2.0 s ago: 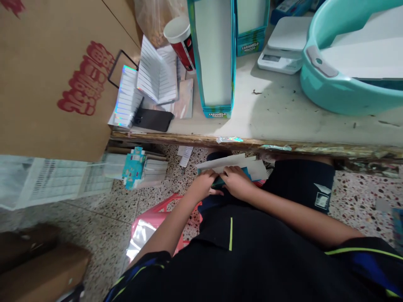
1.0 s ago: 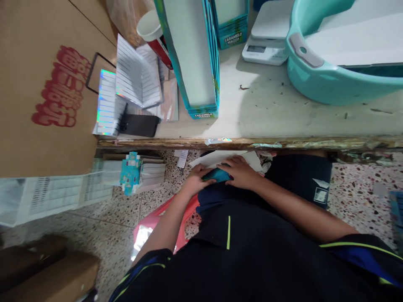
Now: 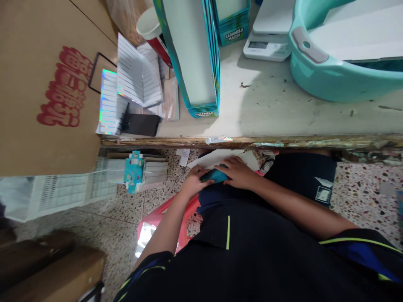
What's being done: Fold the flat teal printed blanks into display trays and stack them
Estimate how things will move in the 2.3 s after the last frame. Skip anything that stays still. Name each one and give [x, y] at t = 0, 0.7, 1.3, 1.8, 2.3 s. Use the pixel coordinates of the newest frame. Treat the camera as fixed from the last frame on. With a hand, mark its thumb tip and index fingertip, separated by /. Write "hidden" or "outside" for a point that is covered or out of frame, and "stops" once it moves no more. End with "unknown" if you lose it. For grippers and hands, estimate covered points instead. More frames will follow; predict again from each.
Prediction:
left hand: [213, 181]/[210, 171] [212, 181]/[211, 172] [213, 181]/[211, 172] [212, 181]/[211, 172] [225, 186]/[215, 183]
right hand: [224, 183]/[214, 168] [223, 182]/[215, 168] [223, 182]/[218, 171] [224, 181]/[218, 172] [232, 180]/[229, 180]

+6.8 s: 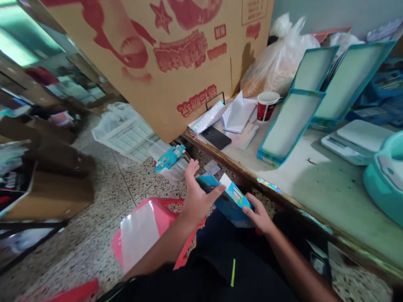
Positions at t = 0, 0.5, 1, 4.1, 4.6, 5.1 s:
teal printed display tray: [228, 201] [258, 216] [266, 219] [221, 209] [231, 199] [354, 123]
left hand: [221, 187]/[195, 163] [257, 206]/[245, 189] [264, 199]/[269, 206] unknown
right hand: [241, 208]/[243, 210] [270, 214]/[285, 196] [286, 212]/[290, 191] [223, 229]/[223, 225] [226, 227]/[232, 228] [263, 192]/[257, 192]

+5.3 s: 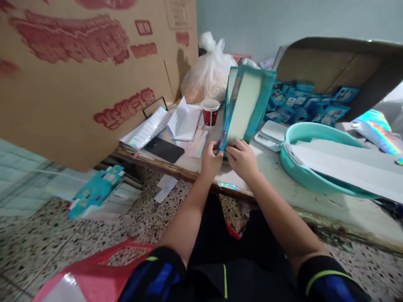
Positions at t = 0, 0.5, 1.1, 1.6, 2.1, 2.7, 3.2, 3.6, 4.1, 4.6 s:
teal printed display tray: [246, 107] [239, 122] [234, 128] [237, 129] [259, 125] [262, 126] [261, 127] [260, 126] [255, 127] [250, 128]
stack of nested teal trays: [227, 122] [227, 122] [233, 136] [234, 137] [245, 127] [247, 131] [246, 130] [245, 131] [241, 130] [239, 130]
left hand: [223, 148]/[220, 142] [218, 145]/[217, 140] [259, 88]/[242, 101] [231, 96]/[231, 92] [228, 131]/[227, 128] [226, 134]/[224, 128] [224, 133]/[222, 122] [225, 135]/[227, 127] [224, 132]/[223, 121] [229, 133]/[230, 121]
right hand: [228, 151]/[223, 154] [229, 152]/[225, 152] [218, 161]/[223, 158] [224, 160]/[229, 161] [246, 147]/[245, 150] [258, 143]/[256, 149] [257, 143]/[254, 148] [254, 144]/[250, 147] [248, 146]/[246, 151] [243, 148]/[242, 153]

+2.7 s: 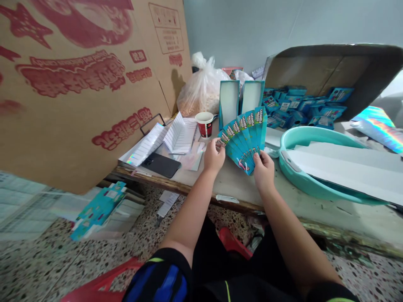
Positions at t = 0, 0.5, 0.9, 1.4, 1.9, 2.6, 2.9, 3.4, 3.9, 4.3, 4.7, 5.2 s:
teal printed display tray: [258, 136] [256, 136] [256, 136] [250, 138] [246, 139] [246, 138] [246, 138] [241, 139] [241, 139] [236, 135] [226, 137] [223, 137]
stack of nested teal trays: [242, 142] [241, 141] [240, 141] [236, 142] [233, 142] [233, 140] [233, 140] [226, 136] [226, 132] [227, 139] [223, 147] [220, 145]
teal printed tray blank with white back: [349, 168] [349, 168] [349, 168] [349, 168] [349, 168] [349, 168] [349, 168] [349, 168] [349, 168] [349, 168] [372, 166] [369, 169]
left hand: [223, 146]/[221, 139] [220, 145]/[218, 133] [222, 146]/[223, 138] [220, 144]/[218, 133] [225, 145]/[225, 133] [226, 145]/[225, 133] [227, 145]/[225, 133] [232, 152]/[226, 131] [231, 151]/[228, 132] [231, 146]/[222, 127] [216, 138]/[211, 126] [211, 136]/[206, 127]
right hand: [254, 153]/[253, 159] [253, 154]/[251, 158] [250, 155]/[247, 157] [245, 157]/[243, 162] [239, 159]/[239, 164] [238, 159]/[237, 162] [238, 159]/[238, 164] [235, 162]/[234, 165] [234, 163]/[231, 163] [318, 163]/[326, 151] [327, 173]/[321, 171] [389, 158]/[370, 156]

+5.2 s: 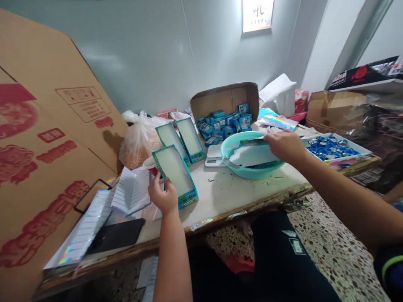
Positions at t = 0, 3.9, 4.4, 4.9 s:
stack of nested teal trays: [176, 184] [185, 190] stops
teal printed tray blank with white back: [264, 154] [215, 232] [195, 254] [159, 292]
left hand: [166, 180]/[159, 174] [216, 240]/[218, 239] [220, 237]/[226, 235] [179, 286]/outside

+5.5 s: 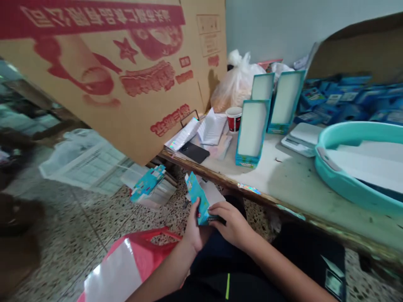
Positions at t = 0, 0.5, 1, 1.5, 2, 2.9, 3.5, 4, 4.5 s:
teal printed tray blank with white back: [204, 200] [212, 216] [210, 201] [224, 208] [217, 209] [220, 203] [212, 205] [193, 195] [215, 211]
right hand: [211, 223]/[207, 218] [210, 263]/[208, 256] [216, 233]/[219, 232] [236, 225]/[230, 221] [224, 223]/[216, 212] [223, 218]/[225, 214] [215, 222]/[214, 219] [208, 228]/[214, 194] [233, 220]/[232, 219]

